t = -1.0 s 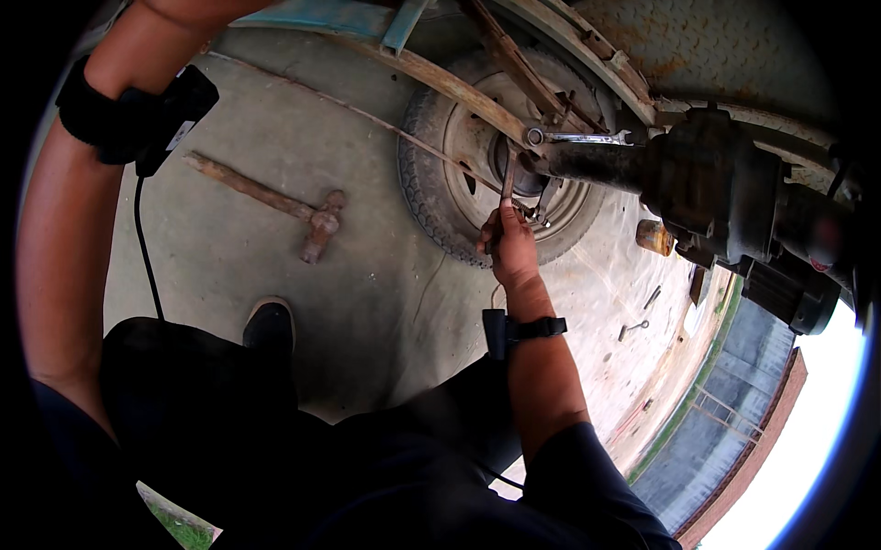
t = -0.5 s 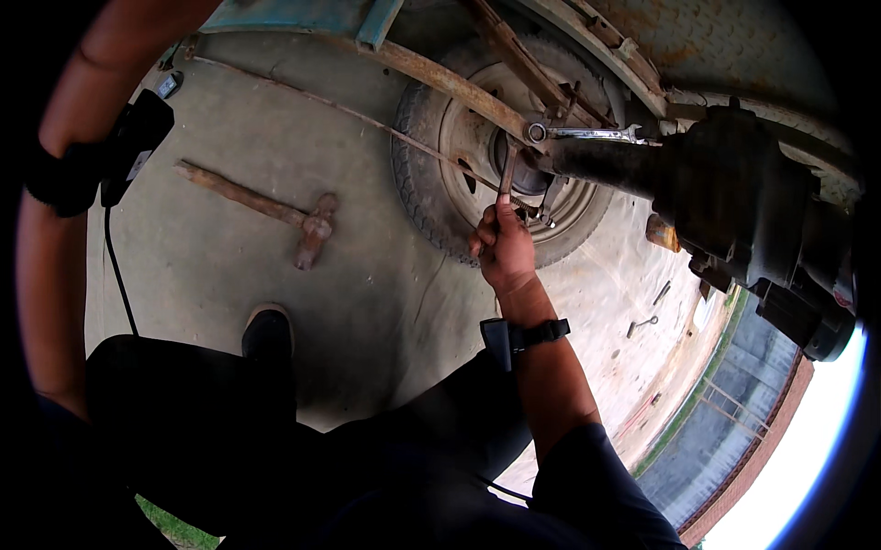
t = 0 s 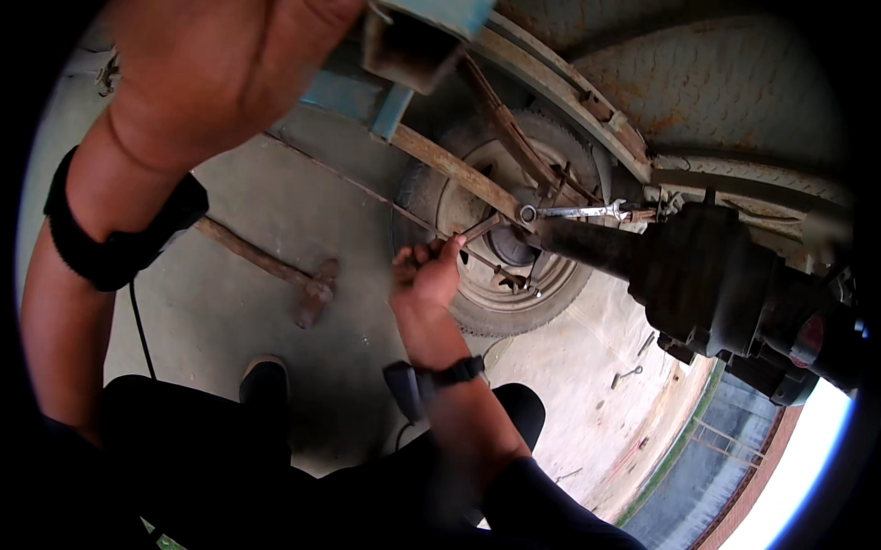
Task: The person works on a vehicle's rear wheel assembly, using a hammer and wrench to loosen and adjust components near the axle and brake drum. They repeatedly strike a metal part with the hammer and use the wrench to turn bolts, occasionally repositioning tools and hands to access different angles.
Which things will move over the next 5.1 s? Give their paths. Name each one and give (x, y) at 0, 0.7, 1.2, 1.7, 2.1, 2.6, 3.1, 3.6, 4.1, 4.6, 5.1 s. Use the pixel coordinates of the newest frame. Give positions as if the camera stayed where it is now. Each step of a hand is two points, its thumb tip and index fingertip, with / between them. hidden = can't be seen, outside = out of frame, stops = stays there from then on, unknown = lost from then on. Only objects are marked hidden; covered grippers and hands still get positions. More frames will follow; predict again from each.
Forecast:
rusty open-end wrench: (465, 236) (468, 231) (449, 222) (505, 263) (521, 264) (519, 265) (516, 265) (505, 265) (513, 266) (514, 260) (511, 253)
right hand: (478, 241)/(449, 252) (470, 233)/(439, 237) (446, 227)/(424, 230) (507, 275)/(495, 297) (523, 278)/(511, 296) (520, 281)/(510, 301) (517, 279)/(507, 298) (502, 280)/(490, 301) (511, 281)/(501, 301) (516, 272)/(504, 295) (509, 266)/(496, 288)

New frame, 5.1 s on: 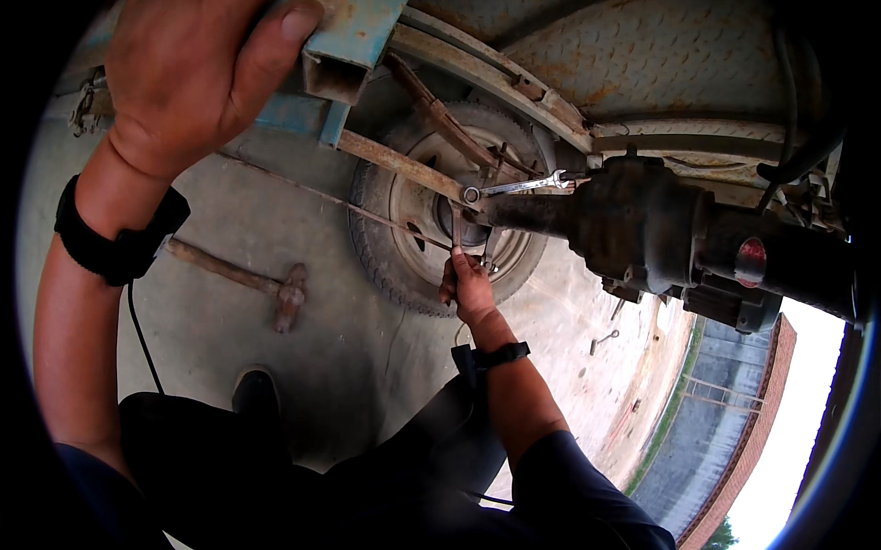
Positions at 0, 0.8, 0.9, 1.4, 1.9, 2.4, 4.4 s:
rusty open-end wrench: (457, 236) (421, 218) (418, 216) (417, 220) (420, 221) (442, 244) (417, 218)
left hand: (314, 14)/outside (315, 4)/outside (319, 1)/outside (325, 5)/outside outside (303, 1)/outside (291, 0)/outside
right hand: (457, 249)/(449, 272) (416, 219)/(388, 230) (416, 220)/(388, 230) (416, 223)/(389, 229) (414, 226)/(395, 231) (441, 253)/(428, 272) (414, 218)/(389, 231)

